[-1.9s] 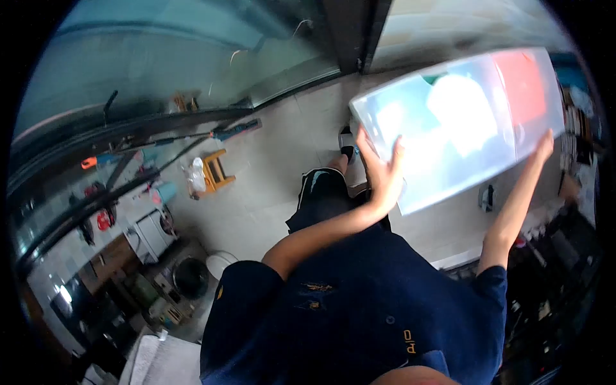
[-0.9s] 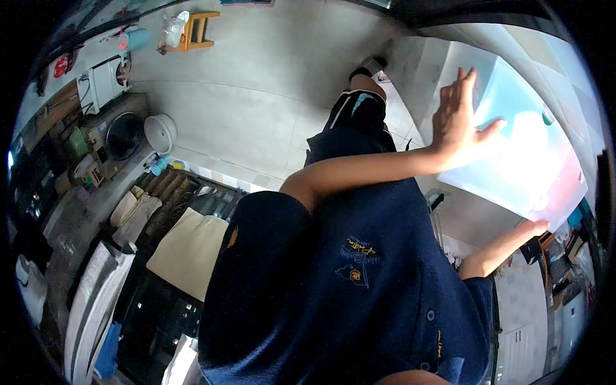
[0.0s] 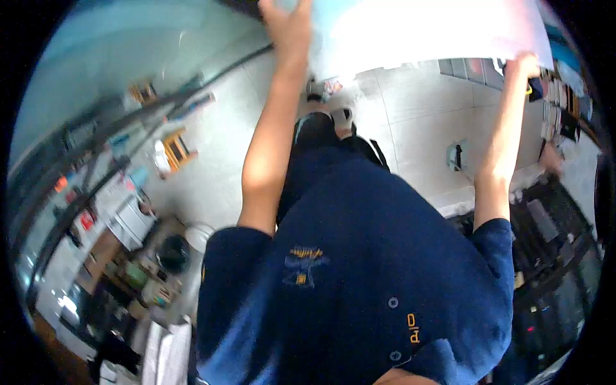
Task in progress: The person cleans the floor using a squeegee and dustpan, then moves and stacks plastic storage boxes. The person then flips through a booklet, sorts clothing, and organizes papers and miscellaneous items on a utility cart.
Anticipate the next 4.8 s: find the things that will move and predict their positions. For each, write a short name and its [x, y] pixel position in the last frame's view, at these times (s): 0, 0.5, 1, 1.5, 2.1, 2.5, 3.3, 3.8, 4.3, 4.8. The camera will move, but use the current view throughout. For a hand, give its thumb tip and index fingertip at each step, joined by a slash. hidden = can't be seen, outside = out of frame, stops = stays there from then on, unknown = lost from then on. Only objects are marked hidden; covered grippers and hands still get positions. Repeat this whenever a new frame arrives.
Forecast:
translucent double plastic storage box: [424, 24] [366, 12] [393, 0] outside outside outside outside outside outside [406, 3]
left hand: outside [329, 9]/[317, 2] [326, 14]/[322, 4] [311, 12]/[306, 8] [270, 23]/[280, 22] [271, 99]/[267, 101] [320, 38]/[306, 28] [322, 43]/[297, 32] [322, 42]/[304, 41] [314, 38]/[298, 39]
right hand: [521, 38]/[510, 34] [473, 125]/[469, 117] [343, 225]/[336, 220] [367, 198]/[364, 191] [346, 207]/[341, 201] [363, 208]/[359, 201] [506, 118]/[502, 113] [551, 68]/[545, 67] [551, 63]/[541, 58] [550, 55]/[539, 54]

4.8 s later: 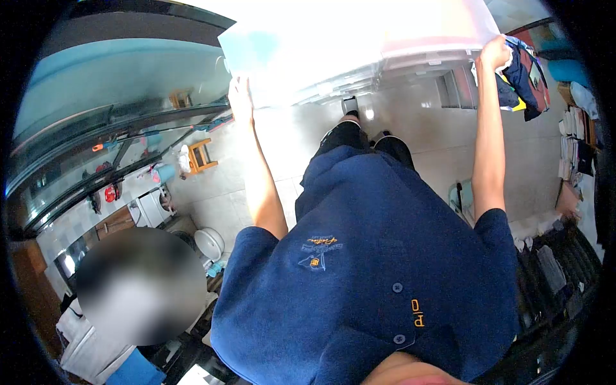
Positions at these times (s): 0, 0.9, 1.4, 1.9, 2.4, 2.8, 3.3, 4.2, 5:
translucent double plastic storage box: [366, 34] hidden hidden hidden outside outside hidden hidden hidden

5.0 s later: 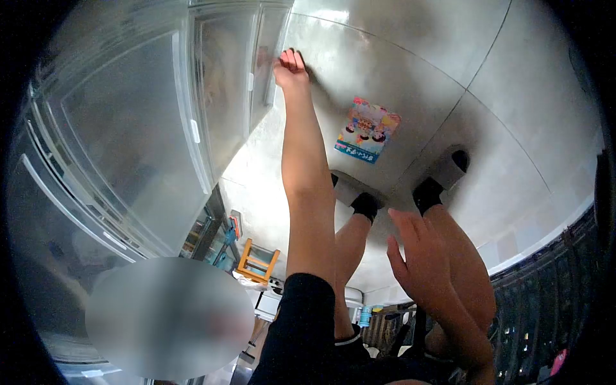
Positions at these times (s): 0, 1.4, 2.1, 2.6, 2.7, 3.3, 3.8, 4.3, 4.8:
left hand: [274, 61]/[283, 56] [272, 79]/[274, 75] [279, 81]/[281, 74] [286, 101]/[287, 88] [285, 100]/[287, 87] [282, 102]/[279, 91] [261, 99]/[261, 94] [257, 104]/[257, 100] [276, 76]/[270, 68]
right hand: [392, 241]/[396, 218] [287, 60]/[288, 56] [282, 58]/[281, 59] [277, 59]/[277, 60] [276, 58]/[276, 61] [273, 59]/[273, 57] [269, 55]/[266, 54] [268, 53]/[268, 54] [276, 56]/[277, 57]

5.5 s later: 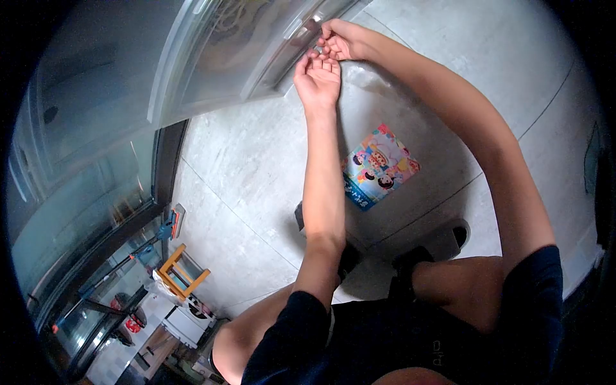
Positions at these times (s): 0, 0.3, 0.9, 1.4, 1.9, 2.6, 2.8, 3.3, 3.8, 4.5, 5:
left hand: [304, 56]/[311, 57] [305, 56]/[311, 58] [316, 51]/[317, 56] [322, 52]/[320, 58] [321, 50]/[321, 55] [329, 51]/[332, 54] [329, 51]/[329, 54] [326, 56]/[330, 59] [301, 68]/[307, 72] [299, 83]/[307, 86] [284, 97]/[278, 99]
right hand: [321, 38]/[323, 38] [323, 36]/[323, 37] [322, 40]/[328, 42] [329, 42]/[328, 49] [327, 44]/[326, 47] [334, 51]/[333, 55] [339, 42]/[341, 42] [340, 43]/[342, 44] [341, 40]/[339, 44] stops

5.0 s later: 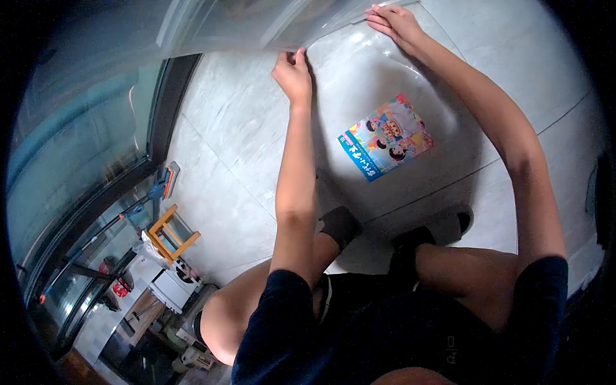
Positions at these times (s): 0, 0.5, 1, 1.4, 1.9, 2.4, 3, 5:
left hand: [302, 51]/[295, 53] [305, 51]/[303, 55] [304, 53]/[296, 50] [312, 41]/[323, 36] [304, 34]/[323, 31] [318, 30]/[325, 31] [315, 51]/[321, 51] unknown
right hand: [375, 6]/[370, 8] [335, 18]/[334, 21] [361, 10]/[361, 11] [364, 13]/[364, 14] [371, 6]/[368, 13] [372, 7]/[368, 14] [366, 6]/[365, 10] unknown

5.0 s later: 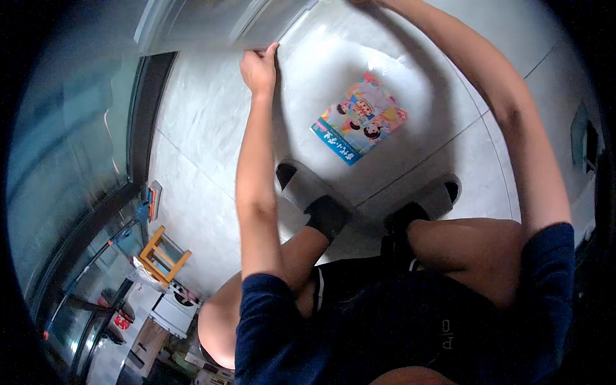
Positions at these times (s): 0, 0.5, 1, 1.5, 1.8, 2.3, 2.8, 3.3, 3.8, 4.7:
colorful cartoon booklet: [359, 118] [367, 122] [415, 127] hidden hidden hidden hidden hidden hidden hidden

